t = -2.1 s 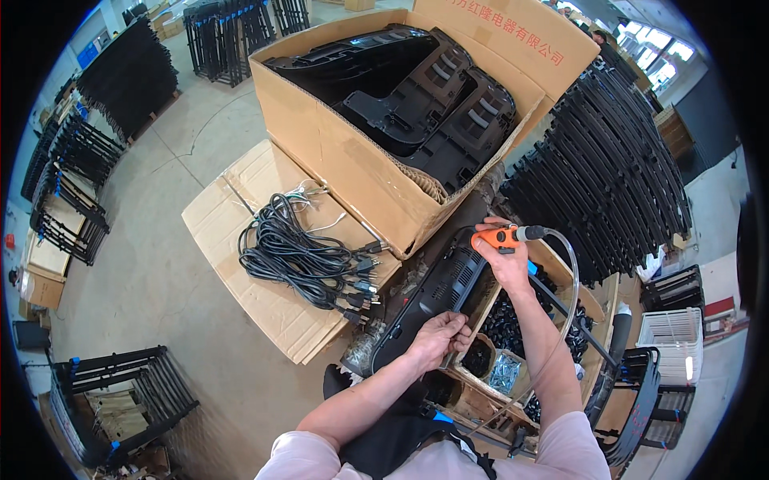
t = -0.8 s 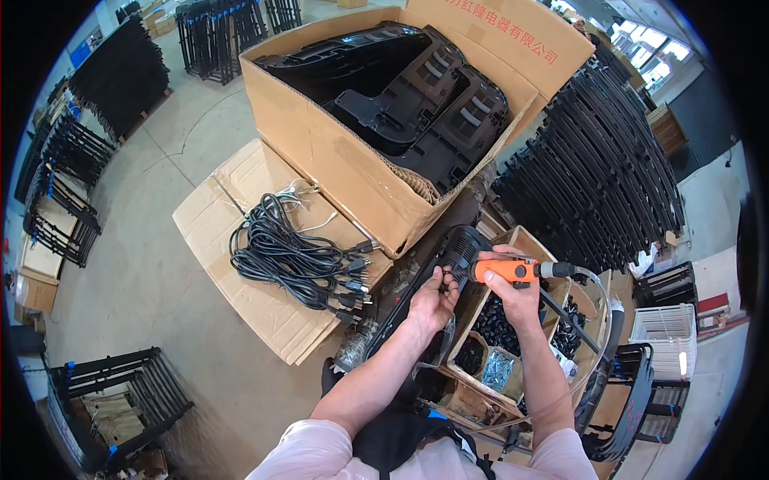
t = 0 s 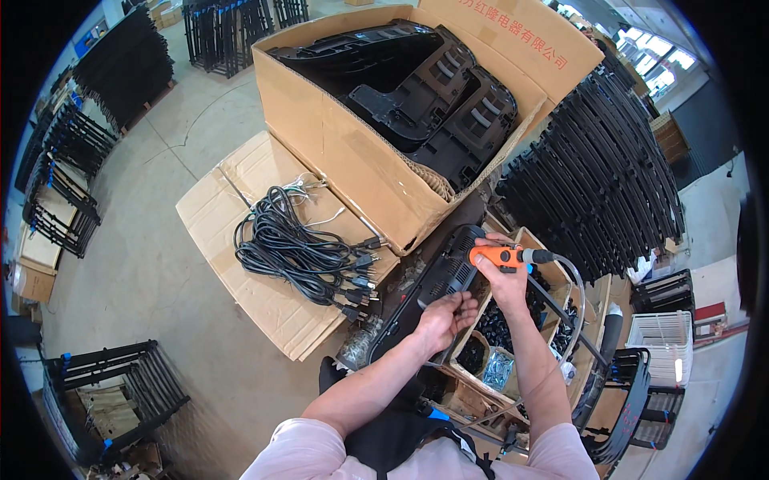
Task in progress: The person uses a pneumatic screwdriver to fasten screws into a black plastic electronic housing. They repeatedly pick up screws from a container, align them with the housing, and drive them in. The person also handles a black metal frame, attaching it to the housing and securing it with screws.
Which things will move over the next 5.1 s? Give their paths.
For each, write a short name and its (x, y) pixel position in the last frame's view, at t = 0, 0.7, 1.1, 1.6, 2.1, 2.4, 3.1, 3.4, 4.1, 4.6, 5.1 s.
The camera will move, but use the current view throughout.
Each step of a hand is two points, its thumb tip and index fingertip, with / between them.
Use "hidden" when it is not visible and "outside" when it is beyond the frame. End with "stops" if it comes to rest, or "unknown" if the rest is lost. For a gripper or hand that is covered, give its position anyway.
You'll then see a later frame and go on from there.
orange pneumatic screwdriver: (501, 256) (489, 243) (485, 270) (527, 351) (530, 381) (530, 380) (505, 373) (500, 378) (474, 355) (454, 330) (440, 320)
left hand: (456, 293)/(468, 295) (454, 318)/(461, 322) (444, 324)/(450, 329) (441, 325)/(451, 334) (440, 346)/(450, 356) (445, 344)/(455, 351) (427, 335)/(435, 349) (425, 335)/(432, 353) (419, 353)/(430, 359) (409, 352)/(419, 356) (406, 347)/(416, 352)
right hand: (479, 258)/(489, 237) (463, 250)/(470, 237) (465, 272)/(479, 249) (508, 355)/(523, 328) (514, 386)/(526, 361) (513, 385)/(525, 361) (486, 377)/(499, 350) (478, 382)/(492, 355) (451, 356)/(468, 330) (431, 333)/(445, 307) (417, 328)/(424, 307)

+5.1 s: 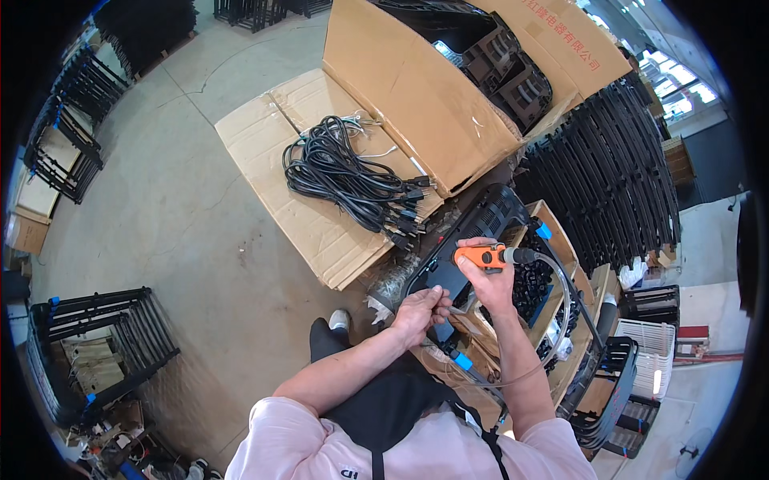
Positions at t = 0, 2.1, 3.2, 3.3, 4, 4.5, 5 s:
orange pneumatic screwdriver: (484, 256) (518, 288) (494, 433) (489, 422) (469, 359) (476, 366) (476, 366)
left hand: (438, 288)/(447, 294) (434, 288)/(446, 286) (471, 389)/(466, 411) (464, 382)/(467, 399) (450, 363)/(452, 361) (444, 334)/(434, 337) (442, 337)/(434, 343)
right hand: (462, 261)/(469, 242) (492, 288)/(509, 265) (473, 425)/(487, 410) (473, 418)/(483, 403) (458, 367)/(464, 354) (493, 424)/(483, 414) (557, 274)/(561, 272)

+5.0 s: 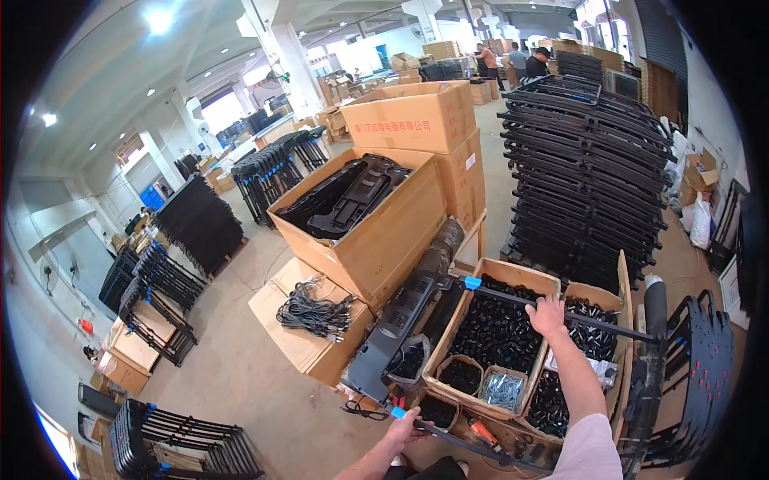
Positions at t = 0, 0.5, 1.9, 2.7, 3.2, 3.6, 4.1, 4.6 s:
black metal frame with plastic housing: (395, 331) (396, 327) (234, 303) (296, 350) (274, 336) (268, 335) (271, 342) (271, 342)
left hand: (416, 409)/(421, 418) (421, 407)/(426, 415) (230, 355)/(233, 353) (273, 333)/(270, 329) (265, 333)/(280, 330) (261, 334)/(280, 329) (323, 452)/(323, 460) (350, 419)/(352, 421)
right hand: (529, 308)/(541, 303) (529, 295)/(541, 299) (284, 407)/(291, 390) (339, 414)/(336, 406) (357, 427)/(370, 423) (371, 442)/(383, 440) outside outside

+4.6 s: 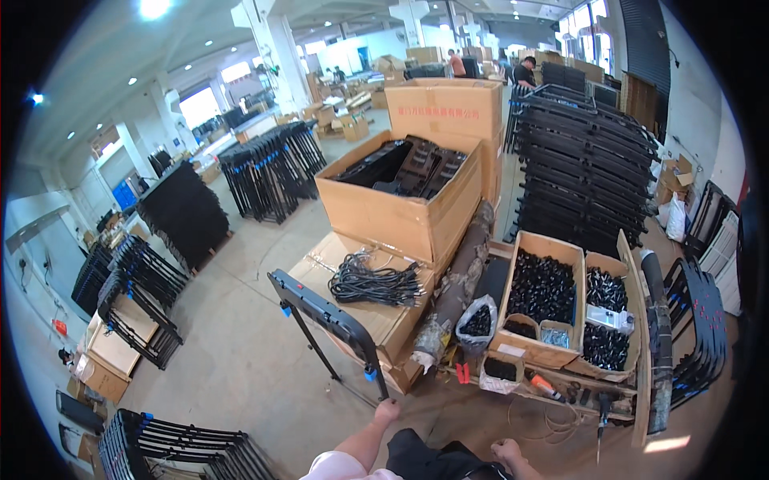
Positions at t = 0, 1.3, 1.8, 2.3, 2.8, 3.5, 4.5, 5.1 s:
black metal frame with blue clips: hidden hidden hidden (713, 327) (723, 366) hidden (674, 446) (704, 325)
left hand: (400, 402)/(398, 406) (527, 416)/(517, 417) (514, 423)/(509, 430) (549, 448)/(538, 447) (620, 394)/(613, 393) unknown
right hand: (492, 448)/(492, 449) outside unknown

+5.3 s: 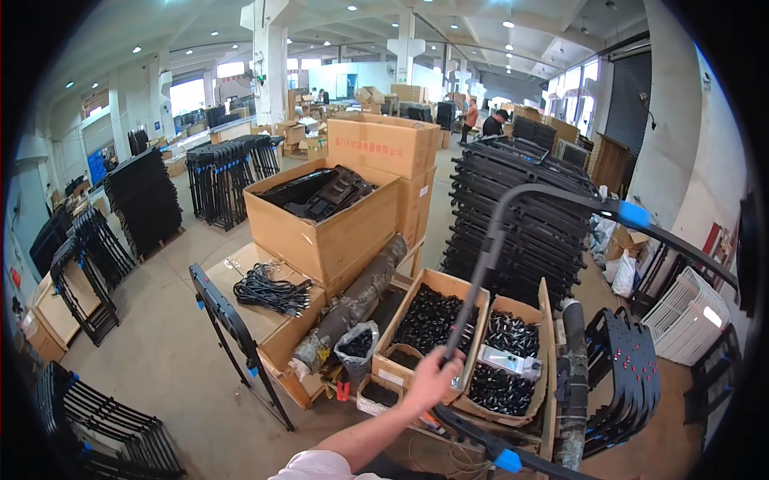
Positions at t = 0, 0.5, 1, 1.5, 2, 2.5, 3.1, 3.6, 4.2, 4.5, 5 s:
black metal frame with blue clips: (589, 336) (496, 360) (456, 364) (444, 386) (435, 384) (455, 392) stops
black pneumatic drill: (499, 453) (499, 453) (499, 453) (499, 453) (486, 456) (508, 463) (598, 463) (594, 458) stops
left hand: (458, 360)/(460, 359) (350, 341)/(349, 344) (328, 332)/(324, 333) (317, 332)/(309, 324) (346, 354)/(345, 349) (452, 401)/(454, 401) (615, 440)/(606, 454) (607, 440)/(599, 449) (599, 449)/(595, 452) (596, 452)/(592, 455) (601, 455)/(595, 459)
right hand: outside (620, 434)/(614, 436) (559, 426)/(553, 426) (508, 458)/(507, 455) (483, 453)/(499, 455) (500, 467)/(505, 468) (594, 462)/(587, 475) (590, 458)/(584, 472) (583, 461)/(578, 472) (579, 461)/(575, 471) (576, 464)/(575, 470)

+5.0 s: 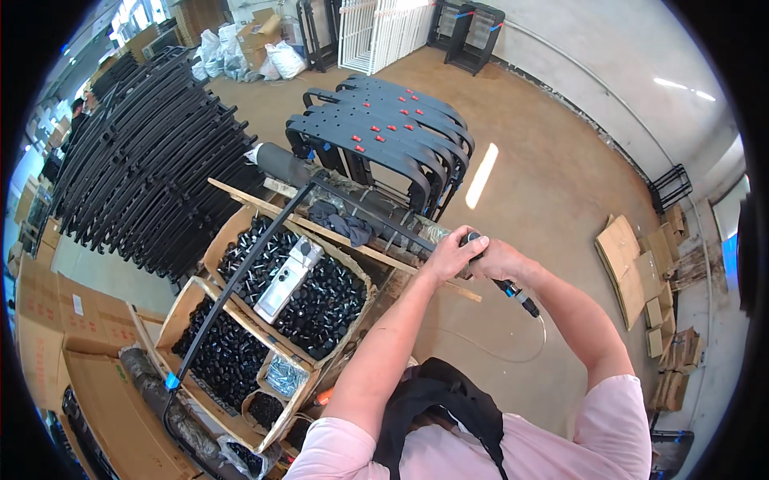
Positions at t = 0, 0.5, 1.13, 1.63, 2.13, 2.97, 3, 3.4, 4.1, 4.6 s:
black pneumatic drill: (483, 254) (478, 235) (317, 149) (313, 149) (317, 154) (288, 213) (275, 223) (210, 271) (219, 269) (226, 272)
left hand: (486, 240)/(481, 242) (481, 219)/(476, 223) (301, 122)/(307, 130) (299, 128)/(306, 135) (302, 134)/(308, 139) (265, 187)/(272, 189) (255, 202)/(261, 203) (187, 255)/(196, 255) (198, 257)/(208, 255) (195, 255)/(208, 251)
right hand: (472, 270)/(476, 268) (466, 253)/(469, 254) (311, 153)/(320, 159) (309, 157)/(325, 161) (317, 167)/(322, 169) (280, 222)/(297, 213) (271, 236)/(288, 226) (205, 284)/(220, 275) (214, 287)/(231, 275) (224, 284)/(224, 282)

